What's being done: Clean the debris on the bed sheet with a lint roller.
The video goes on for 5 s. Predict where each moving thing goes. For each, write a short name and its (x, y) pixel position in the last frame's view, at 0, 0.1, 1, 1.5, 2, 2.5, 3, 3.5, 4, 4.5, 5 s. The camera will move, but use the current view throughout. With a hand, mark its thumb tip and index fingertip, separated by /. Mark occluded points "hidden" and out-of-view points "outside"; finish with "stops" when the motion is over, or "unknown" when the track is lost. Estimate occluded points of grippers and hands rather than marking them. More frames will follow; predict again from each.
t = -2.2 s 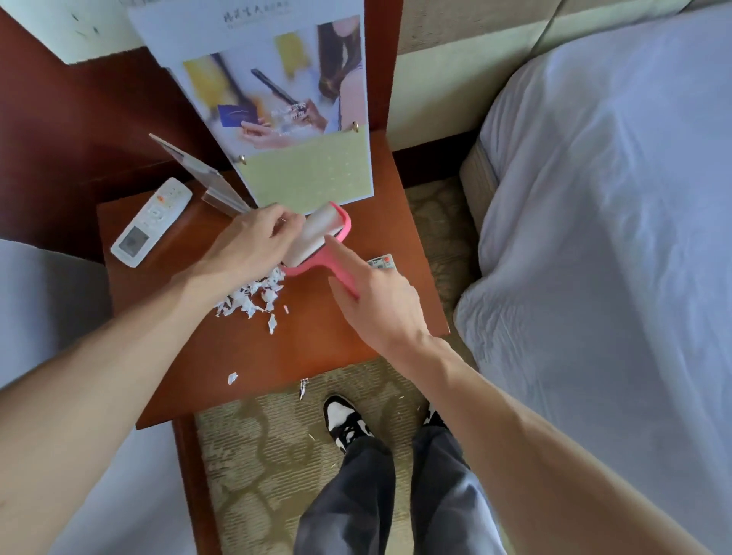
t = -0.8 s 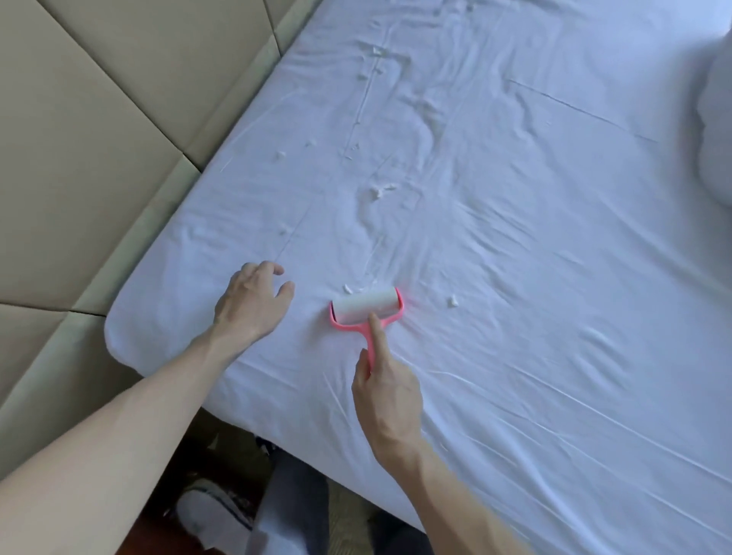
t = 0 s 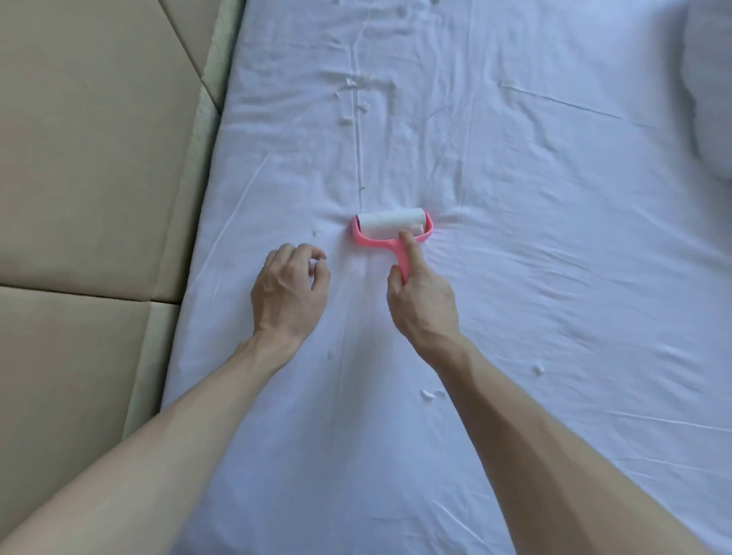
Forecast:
pink lint roller: (392, 231) (390, 213) (346, 418) (320, 308) (298, 209) (404, 314) (499, 428) (474, 439) (437, 292) (411, 169) (388, 36)
left hand: (315, 263)/(316, 263) (317, 257)/(319, 253) (254, 346)/(253, 329) (235, 345)/(234, 328) (232, 333)/(232, 333) (316, 396)/(298, 363) (414, 388)/(413, 393) (375, 366)/(370, 369) (334, 309)/(329, 303) (298, 218)/(286, 200) (305, 62)/(298, 44)
right hand: (399, 266)/(404, 227) (399, 246)/(403, 206) (347, 471)/(354, 423) (325, 338)/(322, 302) (308, 231)/(305, 204) (413, 358)/(414, 321) (505, 486)/(509, 447) (471, 487)/(472, 440) (438, 318)/(434, 281) (419, 189)/(405, 175) (396, 53)/(386, 33)

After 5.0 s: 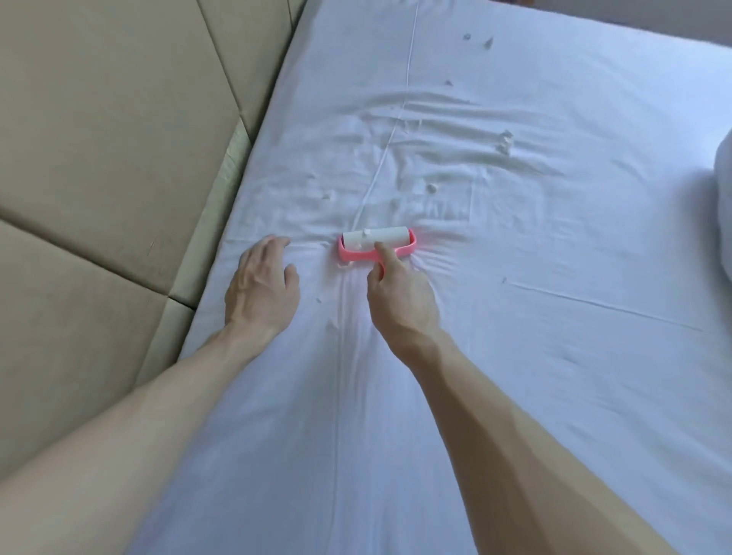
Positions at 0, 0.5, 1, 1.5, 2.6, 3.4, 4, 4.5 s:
pink lint roller: (376, 244) (366, 158) (434, 184) (439, 90) (486, 67) (507, 84) (524, 96) (460, 99)
left hand: (285, 267)/(281, 243) (311, 182)/(310, 179) (356, 166)/(347, 134) (362, 155)/(357, 125) stops
right hand: (383, 264)/(374, 237) (368, 179)/(366, 157) (434, 200)/(437, 175) (446, 102)/(451, 83) (503, 80)/(489, 70) (528, 101)/(515, 88) (543, 106)/(530, 100) (490, 103)/(472, 112)

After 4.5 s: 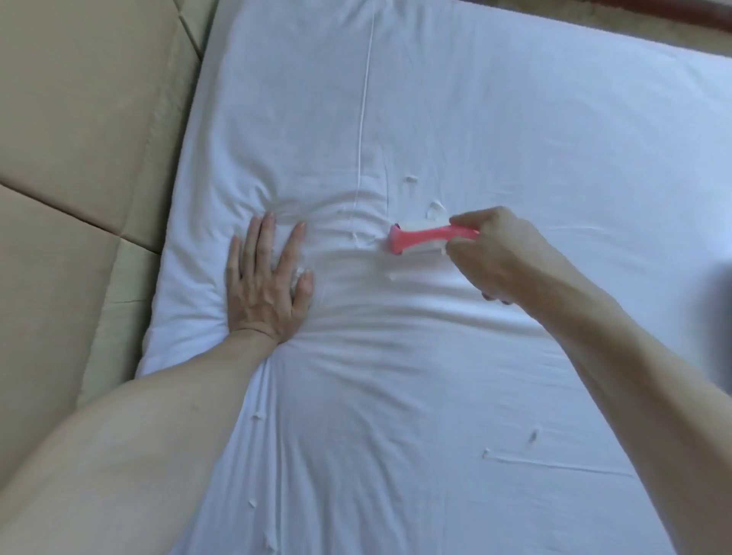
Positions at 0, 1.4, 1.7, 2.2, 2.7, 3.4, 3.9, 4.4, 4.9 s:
pink lint roller: (428, 233) (482, 372) (507, 491) outside hidden hidden hidden hidden hidden
left hand: (302, 268)/(292, 223) (303, 266)/(294, 222) (336, 358)/(336, 317) outside unknown
right hand: (469, 250)/(445, 249) (505, 415)/(487, 359) (530, 543)/(519, 472) outside unknown

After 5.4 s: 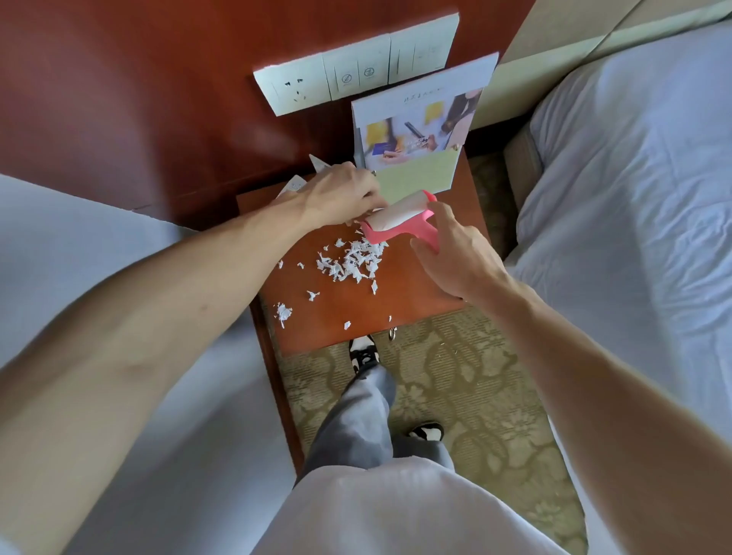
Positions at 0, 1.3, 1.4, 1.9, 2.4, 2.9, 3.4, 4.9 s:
pink lint roller: (404, 220) (498, 224) (537, 240) outside outside outside outside outside
left hand: (383, 198)/(364, 211) (426, 208)/(410, 206) (460, 218)/(440, 228) outside outside outside outside outside
right hand: (420, 233)/(432, 200) (509, 244)/(530, 210) (553, 253)/(572, 219) outside outside outside outside outside

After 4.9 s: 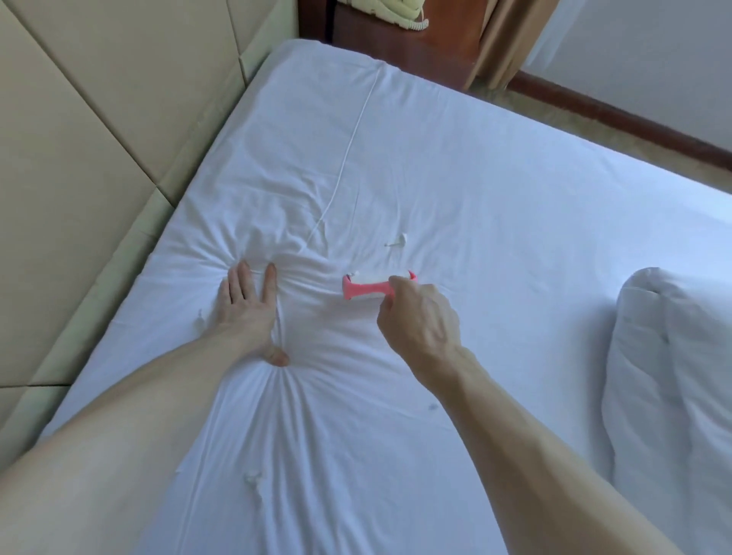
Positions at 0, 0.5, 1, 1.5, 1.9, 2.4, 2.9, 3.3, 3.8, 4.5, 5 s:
pink lint roller: (376, 285) (391, 244) (436, 382) (327, 191) (362, 296) (410, 506) (182, 346) (178, 343) outside (152, 467) outside
left hand: (295, 359)/(262, 260) (299, 353)/(257, 257) (296, 361)/(261, 256) (295, 359)/(264, 259) (291, 355)/(260, 255) (236, 437)/(230, 387) outside/(70, 451) (160, 538)/(80, 445) (155, 552)/(78, 476) outside/(83, 513) outside/(79, 529)
right hand: (405, 297)/(396, 296) (420, 250)/(411, 252) (466, 394)/(460, 396) (345, 208)/(345, 182) (386, 305)/(380, 292) (444, 527)/(437, 503) (207, 359)/(211, 334) (197, 347)/(206, 337) outside/(270, 549) (159, 481)/(184, 441) outside

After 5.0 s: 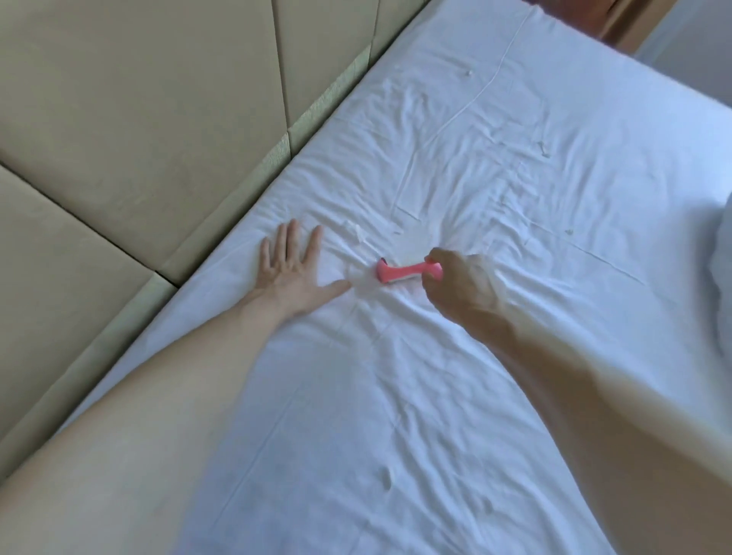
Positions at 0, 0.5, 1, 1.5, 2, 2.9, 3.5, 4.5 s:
pink lint roller: (408, 268) (484, 442) (461, 332) (354, 199) (413, 322) outside outside hidden
left hand: (351, 280)/(313, 223) (375, 433)/(346, 359) (331, 380)/(325, 358) (290, 265)/(294, 258) (306, 314)/(308, 296) (396, 535)/(394, 537) outside unknown
right hand: (432, 267)/(427, 260) (514, 444)/(502, 427) (491, 356)/(479, 317) (377, 199)/(379, 201) (439, 328)/(431, 325) outside outside unknown

